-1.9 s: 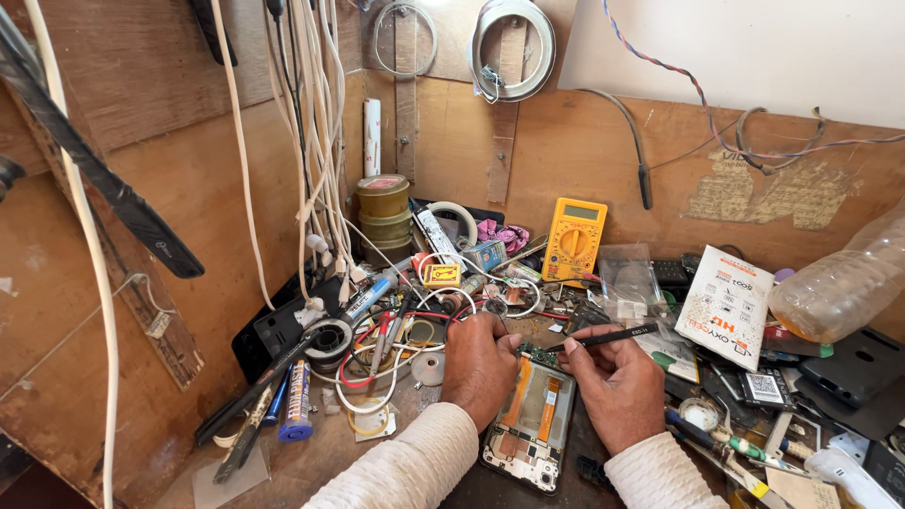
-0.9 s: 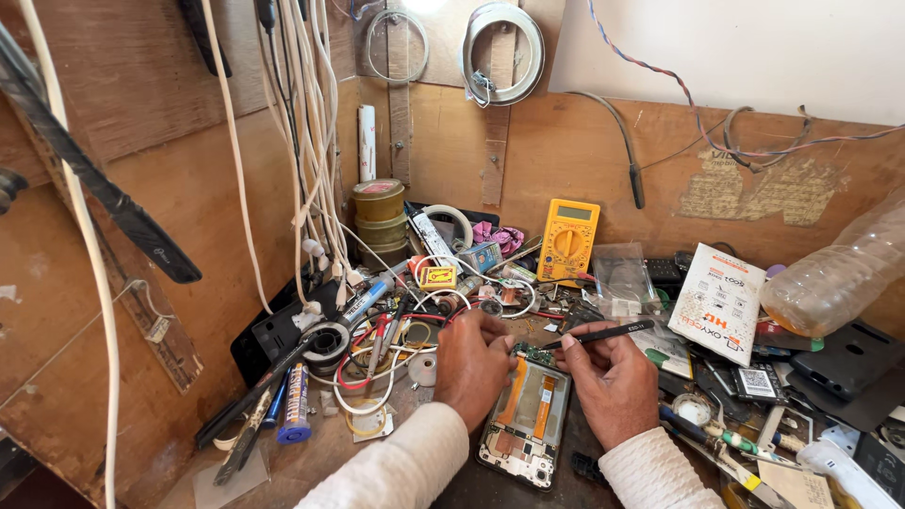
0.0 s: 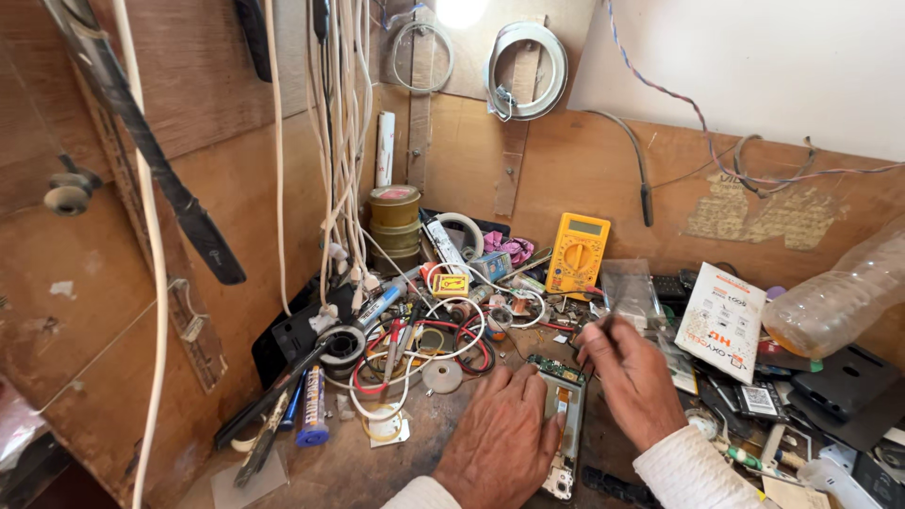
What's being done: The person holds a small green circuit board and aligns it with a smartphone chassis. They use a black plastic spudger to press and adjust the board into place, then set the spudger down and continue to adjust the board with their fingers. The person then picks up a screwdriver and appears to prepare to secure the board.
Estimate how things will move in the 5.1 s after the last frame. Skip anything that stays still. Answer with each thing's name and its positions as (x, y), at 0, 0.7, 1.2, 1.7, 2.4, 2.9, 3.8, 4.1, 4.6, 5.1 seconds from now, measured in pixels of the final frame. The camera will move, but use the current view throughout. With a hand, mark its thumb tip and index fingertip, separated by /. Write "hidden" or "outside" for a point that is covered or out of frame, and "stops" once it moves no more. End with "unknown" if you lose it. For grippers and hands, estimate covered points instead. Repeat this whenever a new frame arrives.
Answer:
black tweezer-like spudger: (600, 334) (548, 343) (535, 345) (522, 347) (537, 342) (526, 347) (565, 321) (600, 305) (593, 364) (590, 370)
small green circuit board: (557, 369) (538, 367) (533, 365) (530, 368) (530, 364) (535, 365) (545, 367) stops
left hand: (558, 420)/(536, 391) (547, 426)/(538, 390) (549, 426)/(539, 392) (548, 428)/(536, 409) (548, 428)/(536, 400) (547, 430)/(535, 410) (543, 426)/(532, 406) (538, 423)/(529, 404) (535, 425)/(531, 395) (535, 431)/(531, 398)
right hand: (592, 330)/(587, 348) (548, 367)/(555, 352) (543, 365)/(556, 357) (538, 365)/(539, 351) (546, 363)/(553, 348) (536, 365)/(541, 351) (554, 334)/(561, 332) (593, 301)/(586, 317) (574, 364)/(582, 364) (567, 368)/(576, 367)

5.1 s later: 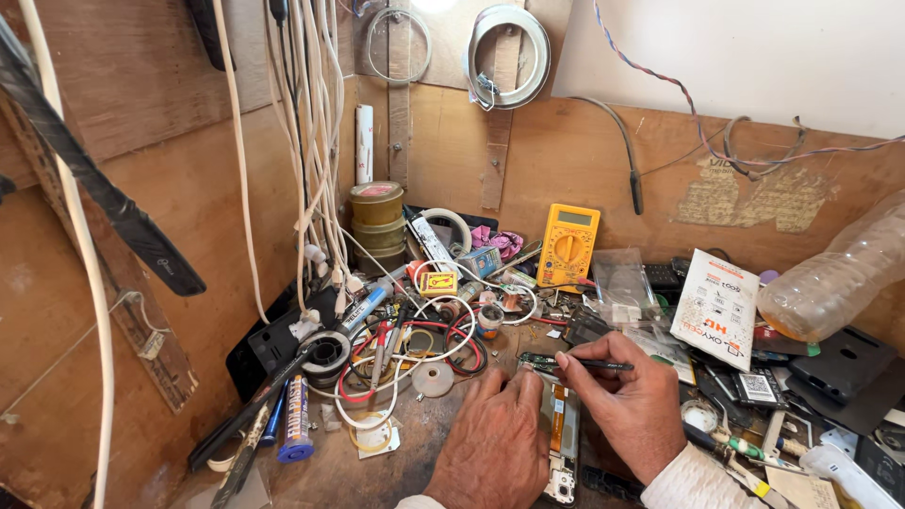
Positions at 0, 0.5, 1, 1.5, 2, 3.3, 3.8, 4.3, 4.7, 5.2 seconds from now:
black tweezer-like spudger: (588, 365) (583, 369) (582, 369) (604, 324) (559, 341) (542, 342) (542, 342) (551, 344) stops
left hand: (535, 431)/(529, 396) (533, 432)/(529, 393) (532, 431)/(530, 390) (534, 426)/(529, 392) (535, 430)/(529, 383) (536, 430)/(530, 379) (536, 429)/(528, 377) (540, 427)/(532, 388) (535, 427)/(531, 374) (526, 431)/(526, 379)
right hand: (565, 364)/(574, 362) (561, 368)/(567, 362) (561, 369)/(567, 360) (585, 326)/(589, 331) (547, 357)/(550, 347) (536, 356)/(542, 334) (539, 358)/(545, 339) (548, 359)/(555, 345) (538, 359)/(543, 342) (535, 360)/(543, 345)

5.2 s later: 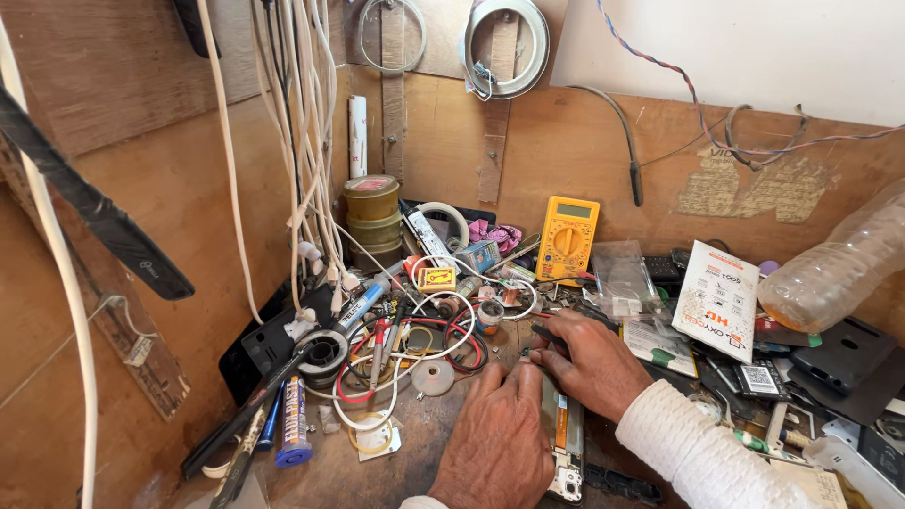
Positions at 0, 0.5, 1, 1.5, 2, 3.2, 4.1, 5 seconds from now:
black tweezer-like spudger: (552, 338) (547, 338) (548, 339) (550, 339) (552, 341) (560, 345) (580, 340) (558, 342)
small green circuit board: (532, 356) (533, 354) (532, 355) (539, 353) hidden (548, 357) (551, 361) (541, 358)
left hand: (529, 428)/(528, 376) (530, 424)/(530, 381) (532, 424)/(530, 387) (531, 416)/(525, 358) (530, 341)/(519, 343) (535, 357)/(522, 353) (528, 363)/(511, 341) (529, 363)/(513, 340)
right hand: (536, 356)/(544, 340) (539, 353)/(548, 335) (545, 355)/(556, 340) (547, 357)/(558, 342) (550, 358)/(559, 342) (556, 361)/(567, 343) (563, 354)/(574, 344) (545, 358)/(562, 350)

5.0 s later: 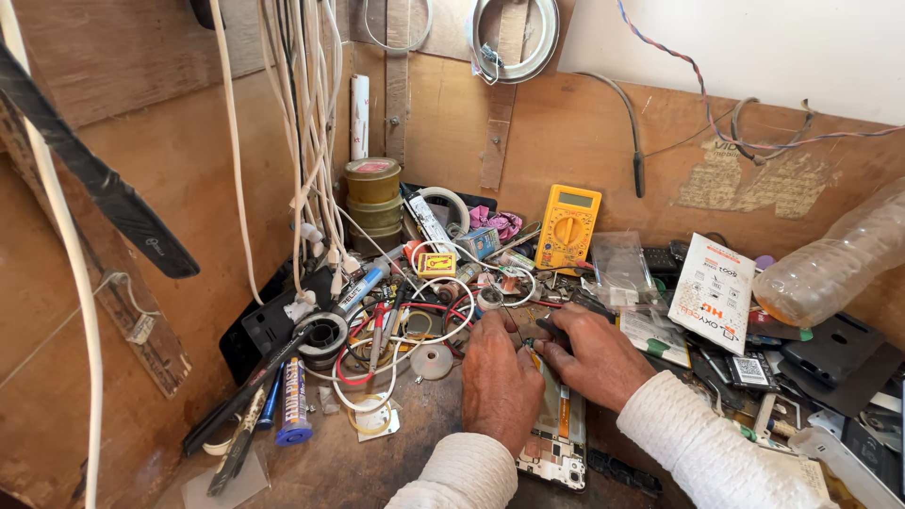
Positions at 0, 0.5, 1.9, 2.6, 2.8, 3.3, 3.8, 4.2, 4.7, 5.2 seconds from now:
black tweezer-like spudger: (553, 331) (544, 330) (550, 318) (563, 337) (579, 337) (582, 338) (571, 337) stops
left hand: (524, 351)/(509, 328) (523, 354)/(506, 322) (522, 349)/(500, 322) (535, 331)/(540, 347) (526, 340)/(528, 343) (531, 346)/(537, 339) (525, 340)/(529, 335) (523, 340)/(530, 334) (519, 338)/(523, 331) (529, 338)/(529, 338)
right hand: (540, 347)/(557, 339) (539, 341)/(552, 329) (539, 328)/(548, 318) (553, 345)/(560, 333) (556, 343)/(567, 337) (554, 345)/(565, 357) (543, 346)/(554, 356) (540, 342)/(550, 353) (533, 350)/(543, 354) (542, 342)/(549, 348)

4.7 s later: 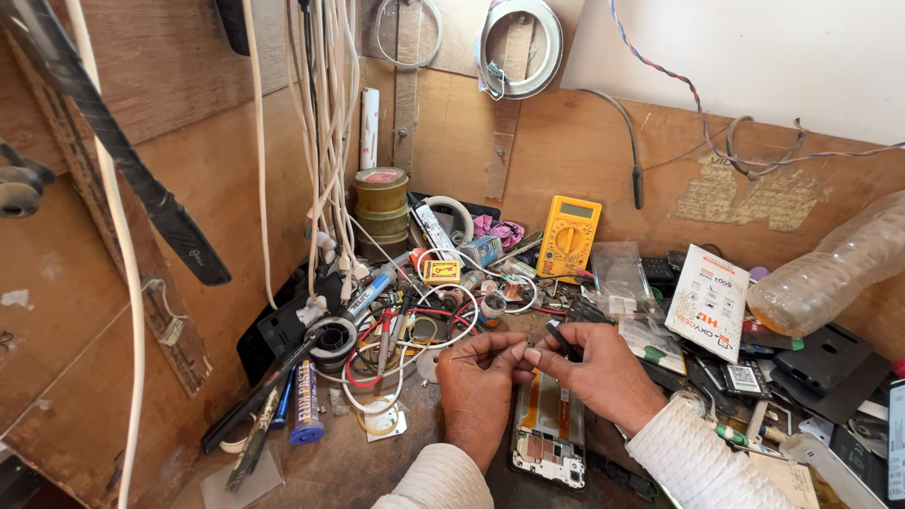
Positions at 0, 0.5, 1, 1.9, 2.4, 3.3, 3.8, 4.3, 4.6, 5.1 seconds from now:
black tweezer-like spudger: (563, 341) (568, 338) (605, 309) (658, 344) (649, 343) (631, 344) (621, 337) (621, 343) (611, 349) (604, 356)
left hand: (521, 345)/(525, 338) (530, 344)/(531, 344) (527, 348)/(525, 358) (532, 343)/(523, 350) (535, 342)/(528, 355) stops
right hand: (534, 357)/(544, 361) (543, 349)/(549, 355) (592, 309)/(582, 336) (668, 335)/(659, 332) (666, 331)/(651, 340) (611, 346)/(598, 339) (600, 337)/(592, 331) (588, 344)/(587, 349) (579, 351)/(576, 348) (573, 359)/(574, 357)

